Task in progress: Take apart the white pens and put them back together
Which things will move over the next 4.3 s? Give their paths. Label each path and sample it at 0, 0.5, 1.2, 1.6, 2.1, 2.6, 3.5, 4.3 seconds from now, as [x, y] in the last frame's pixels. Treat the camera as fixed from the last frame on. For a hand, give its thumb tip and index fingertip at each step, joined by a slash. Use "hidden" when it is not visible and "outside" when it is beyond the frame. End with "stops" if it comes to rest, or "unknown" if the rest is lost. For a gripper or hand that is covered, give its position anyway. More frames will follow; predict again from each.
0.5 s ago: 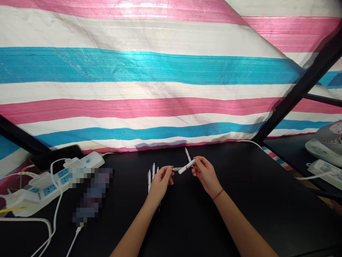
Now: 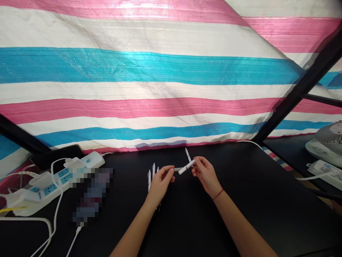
white pen with gray grip: [183, 168] [185, 161] [182, 162] [182, 162] [181, 162] [180, 162] [181, 162] [181, 168]
left hand: [175, 170]/[175, 168] [169, 167]/[167, 166] [169, 167]/[167, 166] [169, 166]/[168, 166] [168, 166]/[166, 165] [166, 166]/[165, 165] [166, 166]/[165, 164] [167, 168]/[170, 170]
right hand: [196, 158]/[194, 160] [207, 154]/[206, 156] [200, 156]/[199, 157] [200, 156]/[200, 157] [199, 157]/[198, 159] [197, 158]/[196, 161] [198, 158]/[196, 161] [192, 164]/[191, 168]

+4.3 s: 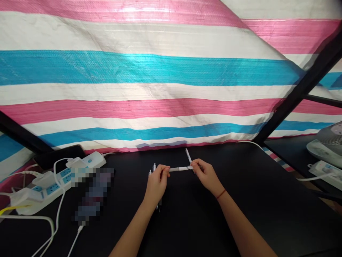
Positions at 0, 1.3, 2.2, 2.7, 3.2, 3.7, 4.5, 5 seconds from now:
white pen with gray grip: [181, 168] [192, 170] [189, 175] [189, 175] [188, 176] stops
left hand: [168, 168]/[170, 170] [190, 185]/[194, 181] [189, 181]/[191, 181] [187, 180]/[193, 181] [190, 181]/[193, 180] stops
right hand: [192, 164]/[191, 168] [195, 161]/[197, 151] [192, 162]/[198, 156] [189, 166]/[191, 158] stops

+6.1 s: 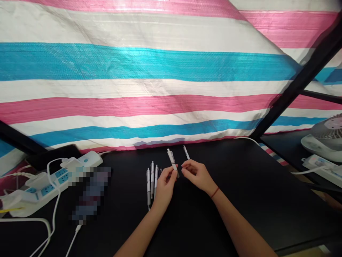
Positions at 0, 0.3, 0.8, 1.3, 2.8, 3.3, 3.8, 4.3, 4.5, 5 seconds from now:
white pen with gray grip: [173, 162] [170, 162] [194, 156] [189, 157] stops
black translucent pen: [160, 172] [160, 172] hidden hidden [178, 171] [178, 167] [179, 162] stops
left hand: [176, 171]/[178, 166] [175, 170]/[176, 164] [171, 170]/[174, 168] [165, 173]/[165, 172] [176, 174]/[180, 172] [170, 171]/[173, 171] [167, 167]/[169, 164] stops
right hand: [183, 170]/[182, 168] [179, 176]/[177, 175] [197, 160]/[199, 166] [193, 163]/[194, 167] [182, 170]/[180, 170] [189, 161]/[188, 164] [193, 157]/[192, 157] [193, 156]/[195, 162] [194, 156]/[193, 158] [195, 155]/[195, 161]

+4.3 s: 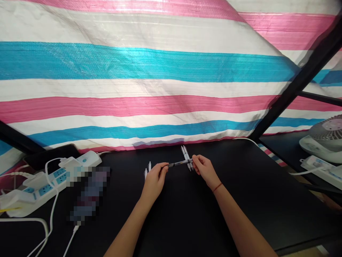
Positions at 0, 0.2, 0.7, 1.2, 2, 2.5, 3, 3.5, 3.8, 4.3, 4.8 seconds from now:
black translucent pen: [179, 163] [179, 162] [178, 162] [178, 161] [169, 157] [171, 157] [176, 158] [174, 164] [174, 163] [171, 164] [170, 165]
left hand: [166, 167]/[169, 164] [166, 167]/[168, 164] [165, 167]/[168, 164] [165, 166]/[167, 164] [157, 162]/[157, 159] [157, 161]/[159, 159] [159, 162]/[161, 160] [163, 164]/[166, 162] [161, 163]/[164, 162] [161, 162]/[166, 163] [161, 163]/[166, 164]
right hand: [193, 156]/[194, 163] [193, 156]/[193, 158] [194, 155]/[194, 162] [193, 156]/[194, 162] [201, 152]/[200, 155] [200, 152]/[199, 153] [199, 153]/[197, 153] [192, 157]/[192, 163] [197, 154]/[195, 158] [195, 155]/[193, 158] [173, 170]/[172, 173]

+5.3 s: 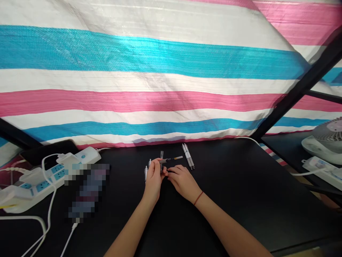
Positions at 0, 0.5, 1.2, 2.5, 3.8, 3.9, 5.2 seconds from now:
black translucent pen: [167, 160] [178, 171] [183, 178] [171, 160] [178, 161] stops
left hand: [159, 160]/[163, 161] [171, 164]/[174, 169] [176, 168]/[181, 175] [156, 159]/[159, 159] [163, 162]/[166, 160] [162, 161]/[164, 159] [167, 164]/[166, 163]
right hand: [170, 178]/[166, 177] [188, 159]/[185, 161] [186, 163]/[182, 159] [188, 164]/[182, 159] [188, 164]/[187, 160] [187, 165]/[185, 160] [190, 161]/[190, 166]

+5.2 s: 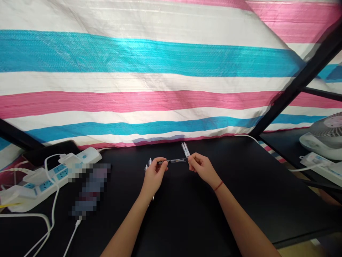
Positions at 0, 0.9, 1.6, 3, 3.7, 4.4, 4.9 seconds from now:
black translucent pen: [175, 161] [175, 160] [176, 162] [184, 167] [187, 173] [188, 175] [186, 172]
left hand: [167, 162]/[166, 161] [167, 162]/[166, 160] [168, 163]/[167, 161] [183, 177]/[185, 173] [188, 178]/[191, 181] [192, 182]/[190, 182] [190, 178]/[187, 180]
right hand: [189, 158]/[190, 163] [187, 159]/[186, 162] [187, 161]/[186, 161] [190, 160]/[186, 157] [190, 160]/[184, 154] [186, 165]/[185, 161] [185, 162]/[186, 151]

